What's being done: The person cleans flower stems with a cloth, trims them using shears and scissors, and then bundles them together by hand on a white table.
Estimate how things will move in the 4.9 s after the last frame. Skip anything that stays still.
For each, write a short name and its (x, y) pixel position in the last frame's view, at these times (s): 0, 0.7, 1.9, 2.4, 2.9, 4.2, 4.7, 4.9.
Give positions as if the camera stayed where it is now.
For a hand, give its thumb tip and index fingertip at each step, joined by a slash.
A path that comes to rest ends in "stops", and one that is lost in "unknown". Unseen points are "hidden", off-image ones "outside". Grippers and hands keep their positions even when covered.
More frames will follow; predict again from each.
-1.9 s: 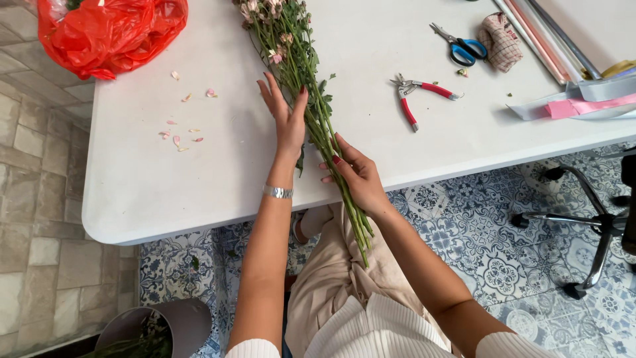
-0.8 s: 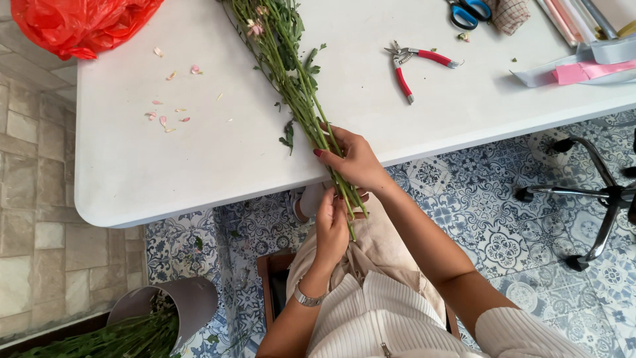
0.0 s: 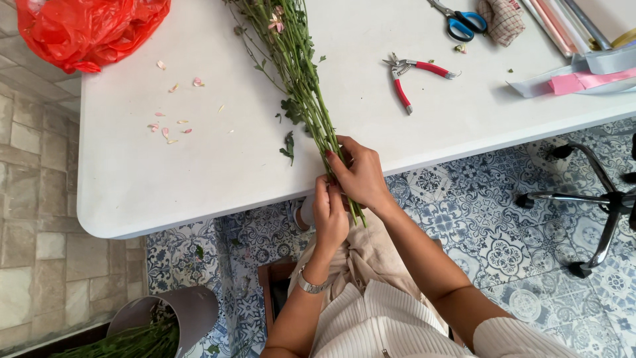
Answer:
bunch of flowers: (298, 76) (293, 80) (292, 58) (284, 44) (282, 49) hidden hidden hidden
left hand: (329, 184)/(340, 186) (337, 178)/(340, 162) (310, 164)/(317, 164) (316, 125)/(308, 110) (311, 129)/(310, 115) unknown
right hand: (331, 157)/(330, 140) (326, 158)/(321, 140) (325, 126)/(319, 108) (325, 120)/(313, 102) (312, 134)/(303, 107) outside outside outside

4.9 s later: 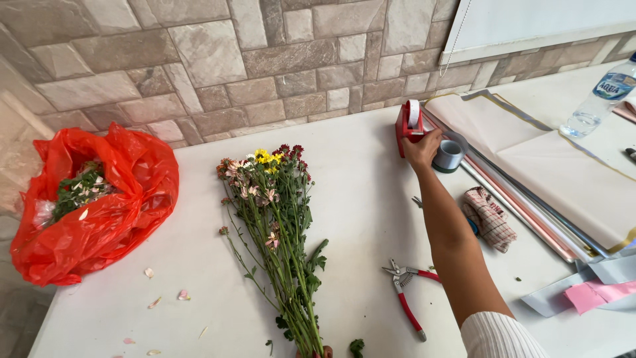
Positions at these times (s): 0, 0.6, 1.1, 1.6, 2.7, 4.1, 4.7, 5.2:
red tape dispenser: (410, 129) (381, 209) (375, 246) (383, 214) (378, 216) stops
right hand: (405, 139)/(432, 133) (381, 223)/(412, 212) (374, 266)/(407, 251) (388, 229)/(414, 219) (404, 205)/(409, 215) (408, 207)/(411, 210) (416, 219)/(422, 220) (410, 223)/(419, 239)

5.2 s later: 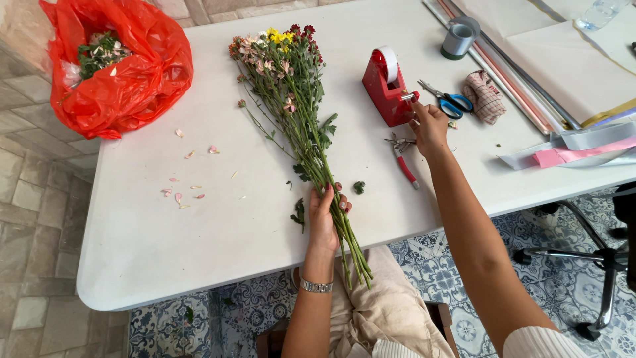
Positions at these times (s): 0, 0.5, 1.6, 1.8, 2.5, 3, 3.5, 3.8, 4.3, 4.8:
bunch of flowers: (303, 132) (305, 133) (304, 130) (301, 123) (298, 130) (301, 136) (302, 140) (303, 142) (310, 147) (319, 149)
strip of clear tape: hidden hidden (348, 193) (338, 193) (334, 198) (342, 209) (341, 214) (344, 216) (358, 217) (371, 222)
left hand: (330, 185)/(328, 183) (330, 186)/(328, 184) (324, 186)/(334, 186) (305, 184)/(322, 174) (332, 192)/(334, 200) (332, 205)/(340, 211) (325, 216)/(332, 228) (327, 217)/(334, 230) (346, 221)/(350, 233) (362, 226)/(360, 235)
right hand: (412, 102)/(418, 115) (410, 108)/(410, 116) (351, 183)/(361, 196) (339, 184)/(345, 198) (342, 200)/(346, 206) (353, 209)/(349, 207) (346, 213)/(345, 214) (349, 213)/(350, 216) (365, 212)/(366, 211) (377, 218)/(376, 216)

